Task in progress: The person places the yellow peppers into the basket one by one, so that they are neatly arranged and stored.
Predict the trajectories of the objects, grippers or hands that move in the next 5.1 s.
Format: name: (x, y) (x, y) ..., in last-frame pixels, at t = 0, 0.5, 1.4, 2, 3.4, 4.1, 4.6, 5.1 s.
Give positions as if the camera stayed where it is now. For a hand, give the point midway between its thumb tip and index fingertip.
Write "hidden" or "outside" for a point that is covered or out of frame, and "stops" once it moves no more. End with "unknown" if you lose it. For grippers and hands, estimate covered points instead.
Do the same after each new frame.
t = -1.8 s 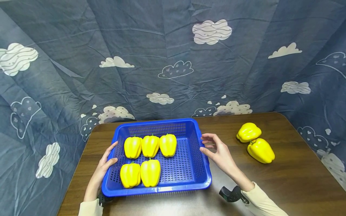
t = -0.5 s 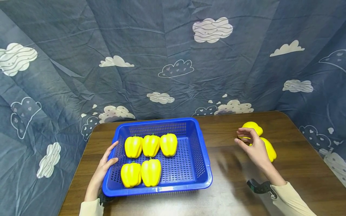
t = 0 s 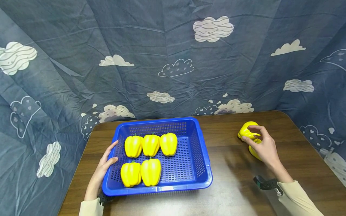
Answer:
yellow bell pepper: (249, 130) (249, 130) (249, 131) (244, 133) (233, 132) (223, 131) (214, 134) (205, 139)
right hand: (250, 132) (256, 130) (255, 131) (249, 132) (238, 132) (229, 131) (220, 134) (211, 139)

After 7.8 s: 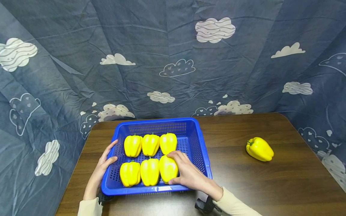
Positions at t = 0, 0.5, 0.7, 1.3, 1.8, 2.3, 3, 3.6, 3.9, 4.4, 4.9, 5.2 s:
yellow bell pepper: (260, 149) (260, 149) (260, 149) (260, 149) (260, 149) (260, 149) (260, 149) (260, 149) (260, 149) (260, 149) (257, 149) (251, 149)
right hand: (173, 168) (174, 166) (175, 165) (183, 158) (197, 150) (218, 143) (244, 141) (259, 140) (261, 141) (264, 142) (259, 144) (255, 144)

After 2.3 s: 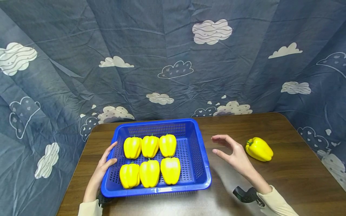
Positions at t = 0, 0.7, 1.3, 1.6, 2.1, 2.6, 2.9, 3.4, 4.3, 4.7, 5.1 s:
yellow bell pepper: (259, 149) (259, 149) (259, 149) (259, 149) (259, 149) (255, 149) (249, 150) (250, 152) (244, 148) (237, 144) (228, 141)
right hand: (217, 143) (243, 141) (258, 140) (260, 141) (262, 142) (258, 144) (254, 144) (252, 147) (248, 145) (240, 141) (233, 139)

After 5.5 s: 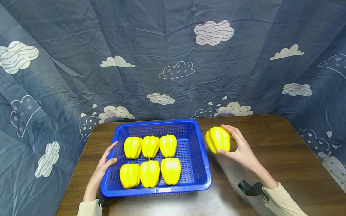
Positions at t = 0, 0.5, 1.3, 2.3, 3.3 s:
yellow bell pepper: (218, 140) (207, 140) (191, 146) (186, 151) (185, 158)
right hand: (224, 137) (212, 138) (195, 143) (188, 149) (187, 152)

